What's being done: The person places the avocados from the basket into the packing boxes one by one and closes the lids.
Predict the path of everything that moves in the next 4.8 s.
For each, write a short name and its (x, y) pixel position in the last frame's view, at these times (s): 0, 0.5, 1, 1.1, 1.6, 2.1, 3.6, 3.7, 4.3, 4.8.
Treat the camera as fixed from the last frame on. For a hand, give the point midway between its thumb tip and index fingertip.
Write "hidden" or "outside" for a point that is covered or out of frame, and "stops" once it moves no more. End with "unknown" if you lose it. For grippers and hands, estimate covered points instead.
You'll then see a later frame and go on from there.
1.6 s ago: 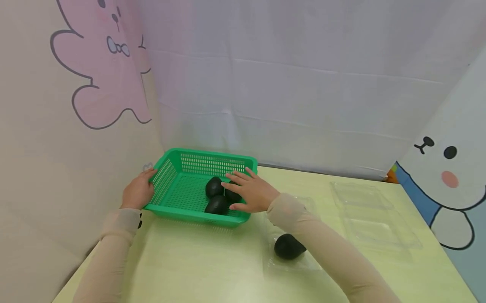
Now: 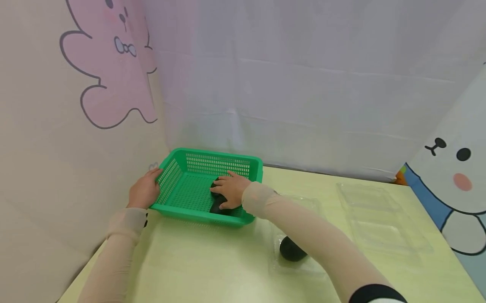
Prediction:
dark avocado: (220, 207) (220, 207) (220, 207) (220, 207) (220, 208) (218, 208) (216, 201) (216, 200) (216, 196) (218, 195)

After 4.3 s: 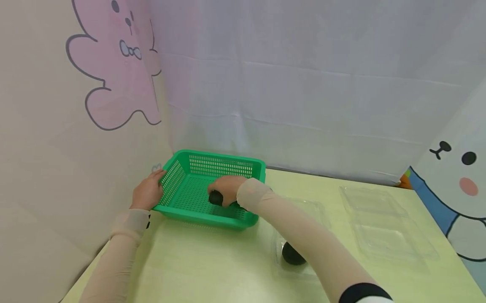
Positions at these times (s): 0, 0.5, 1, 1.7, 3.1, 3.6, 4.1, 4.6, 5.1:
dark avocado: (219, 198) (221, 197) (221, 193) (225, 191) (232, 193) (236, 193) (241, 193) (245, 193) (248, 194)
right hand: (214, 201) (217, 199) (216, 196) (219, 193) (229, 195) (231, 196) (235, 195) (239, 195) (243, 195)

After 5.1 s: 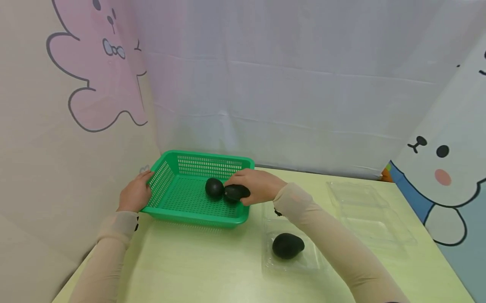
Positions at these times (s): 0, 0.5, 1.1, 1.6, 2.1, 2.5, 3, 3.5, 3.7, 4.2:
dark avocado: (238, 192) (241, 193) (247, 193) (253, 194) (260, 195) (264, 196) (271, 197) (275, 200) (277, 201) (281, 205)
right hand: (233, 193) (236, 195) (242, 195) (247, 196) (254, 196) (258, 197) (266, 198) (270, 200) (271, 202) (276, 205)

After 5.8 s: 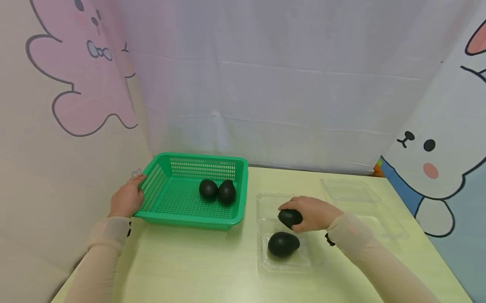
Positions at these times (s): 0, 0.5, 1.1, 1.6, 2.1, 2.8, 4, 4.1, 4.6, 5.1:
dark avocado: (291, 217) (293, 223) (295, 229) (296, 233) (296, 235) (295, 235) (298, 235) stops
left hand: (140, 182) (141, 182) (140, 183) (141, 183) (141, 183) (141, 182) (144, 181) (145, 181) (167, 171) (211, 177)
right hand: (286, 219) (289, 224) (290, 230) (291, 234) (292, 237) (290, 236) (292, 234) (293, 234) (300, 219) (308, 212)

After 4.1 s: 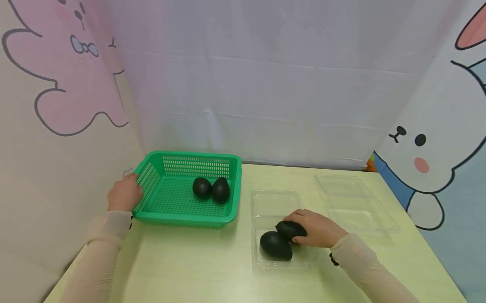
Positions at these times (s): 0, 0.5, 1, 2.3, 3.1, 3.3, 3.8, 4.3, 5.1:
left hand: (136, 181) (159, 170) (204, 176) (265, 217) (255, 212) (255, 212) (255, 207) (255, 202) (254, 214)
right hand: (287, 231) (294, 216) (302, 209) (298, 215) (297, 215) (297, 213) (304, 204) (304, 211) (311, 213)

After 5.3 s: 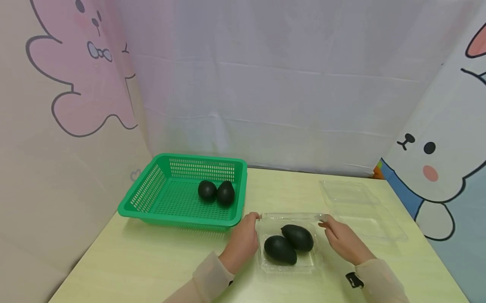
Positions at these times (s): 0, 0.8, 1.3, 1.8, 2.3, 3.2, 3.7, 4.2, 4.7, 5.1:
dark avocado: (280, 250) (280, 250) (280, 250) (280, 250) (279, 242) stops
left hand: (255, 222) (257, 239) (258, 243) (258, 241) (256, 246) (259, 255) stops
right hand: (319, 222) (316, 236) (315, 240) (313, 240) (312, 235) (313, 233) (313, 232) (316, 235) stops

